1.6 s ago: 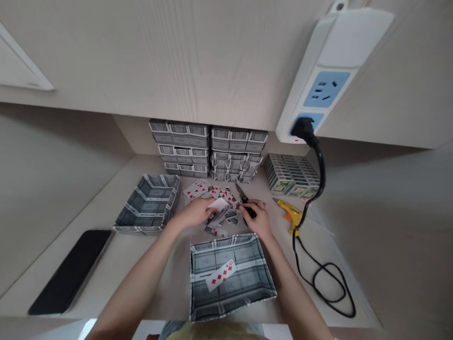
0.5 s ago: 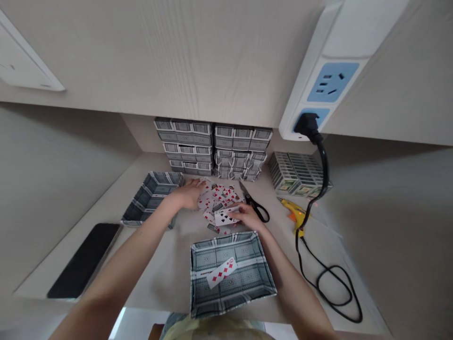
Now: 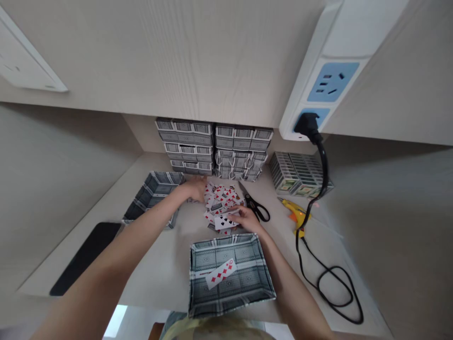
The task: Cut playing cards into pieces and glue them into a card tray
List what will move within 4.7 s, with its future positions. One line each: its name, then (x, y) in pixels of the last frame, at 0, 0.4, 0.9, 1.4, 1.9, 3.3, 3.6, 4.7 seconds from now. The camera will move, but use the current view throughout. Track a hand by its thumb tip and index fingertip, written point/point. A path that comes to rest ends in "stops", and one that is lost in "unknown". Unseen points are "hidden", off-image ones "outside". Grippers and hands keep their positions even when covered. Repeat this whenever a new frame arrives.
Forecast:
small stack of red-suit cards: (206, 189) (206, 188) (205, 184) (207, 185) (206, 189) (208, 175) (209, 177) (206, 181)
left hand: (202, 203)/(207, 180) (199, 196)/(203, 188) (203, 193)/(202, 184) (203, 195)/(207, 181) (204, 199)/(204, 186) (211, 181)/(210, 176) (206, 184)/(207, 178) (208, 190)/(208, 184)

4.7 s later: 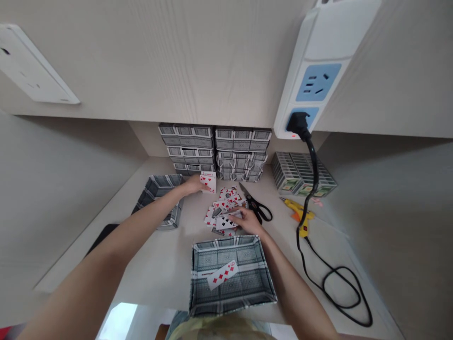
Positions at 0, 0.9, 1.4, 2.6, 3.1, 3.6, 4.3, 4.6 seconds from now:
left hand: (210, 191)/(210, 186) (214, 193)/(218, 184) (218, 187)/(218, 181) (214, 185)/(212, 177) unknown

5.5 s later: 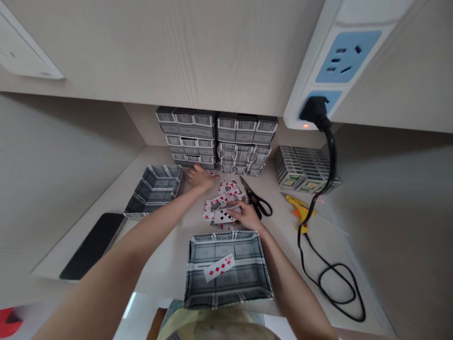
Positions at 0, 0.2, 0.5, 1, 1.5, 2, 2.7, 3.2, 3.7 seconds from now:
black spade playing card: (225, 216) (225, 216) (224, 215) (224, 215) (225, 214) (225, 214) (229, 210) (217, 197) (210, 191)
gray playing-card tray: (154, 190) (154, 190) (155, 190) (168, 179) stops
left hand: (218, 178)/(199, 169) (208, 188)/(196, 169) (176, 200)/(165, 187) (185, 191)/(183, 181) (208, 191)/(217, 186) (210, 185)/(214, 184) (230, 206)/(234, 200) (214, 193)/(217, 189) (204, 190)/(206, 183)
right hand: (228, 212)/(228, 207) (228, 212)/(228, 207) (229, 212)/(229, 206) (229, 212)/(229, 206) (229, 212)/(229, 206) (229, 212)/(229, 206) (232, 207)/(233, 202) (235, 207)/(237, 198) (237, 206)/(234, 205)

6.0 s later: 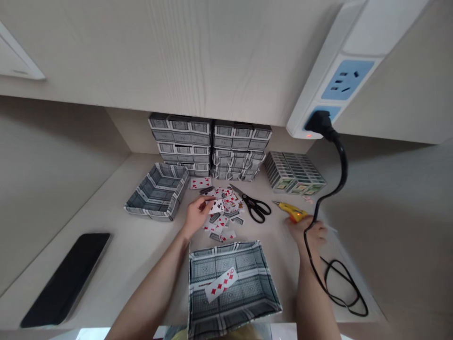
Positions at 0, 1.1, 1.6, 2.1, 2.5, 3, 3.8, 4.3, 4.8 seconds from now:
black scissors: (252, 204) (267, 201) stops
yellow hot glue gun: hidden (296, 216) (289, 211) (282, 206) (275, 201) (254, 212) stops
left hand: (213, 204)/(215, 200) (214, 205)/(216, 203) (213, 203)/(212, 205) (211, 201)/(211, 204) (214, 197)/(214, 198) (217, 201)/(216, 205) stops

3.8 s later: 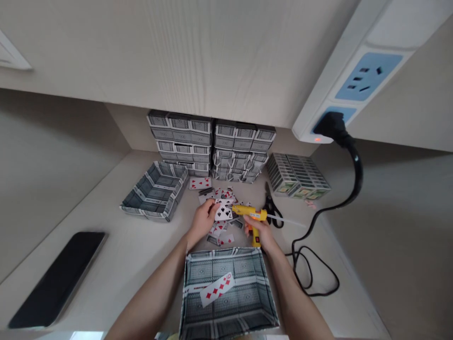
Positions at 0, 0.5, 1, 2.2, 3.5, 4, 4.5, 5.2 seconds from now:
black spade playing card: (223, 211) (222, 210) (222, 210) (221, 207) (217, 204) (216, 202) (218, 205) (222, 206)
yellow hot glue gun: (252, 216) (252, 216) (252, 215) hidden hidden (278, 207) stops
left hand: (219, 206)/(218, 210) (218, 206)/(218, 209) (218, 206)/(218, 209) (216, 205)/(216, 207) (212, 203)/(212, 202) (210, 201)/(211, 200) (213, 203)/(214, 202) (216, 204)/(216, 204)

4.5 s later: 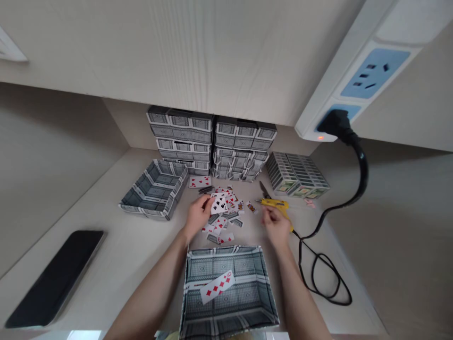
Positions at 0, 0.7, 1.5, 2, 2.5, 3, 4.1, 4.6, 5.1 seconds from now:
black spade playing card: (218, 203) (221, 204) (223, 209) (225, 213) (226, 215) (227, 217) (228, 224) (181, 190) (183, 207)
small cut face-card piece: (251, 207) (250, 202) (237, 212) (236, 212) (236, 212) (235, 211) (232, 216) (180, 174) (193, 198)
left hand: (213, 201)/(214, 201) (216, 202)/(216, 203) (220, 206)/(219, 209) (222, 208)/(220, 213) (225, 211)/(225, 211) (228, 210)/(228, 209) (233, 218)/(227, 222) (179, 185)/(179, 187) (154, 187)/(149, 182)
right hand: (264, 209)/(263, 208) (244, 208)/(247, 214) (241, 211)/(239, 213) (241, 210)/(239, 213) (239, 212)/(241, 214) (239, 212)/(239, 213) (236, 213)/(235, 213) (247, 205)/(237, 210) (241, 208)/(236, 213)

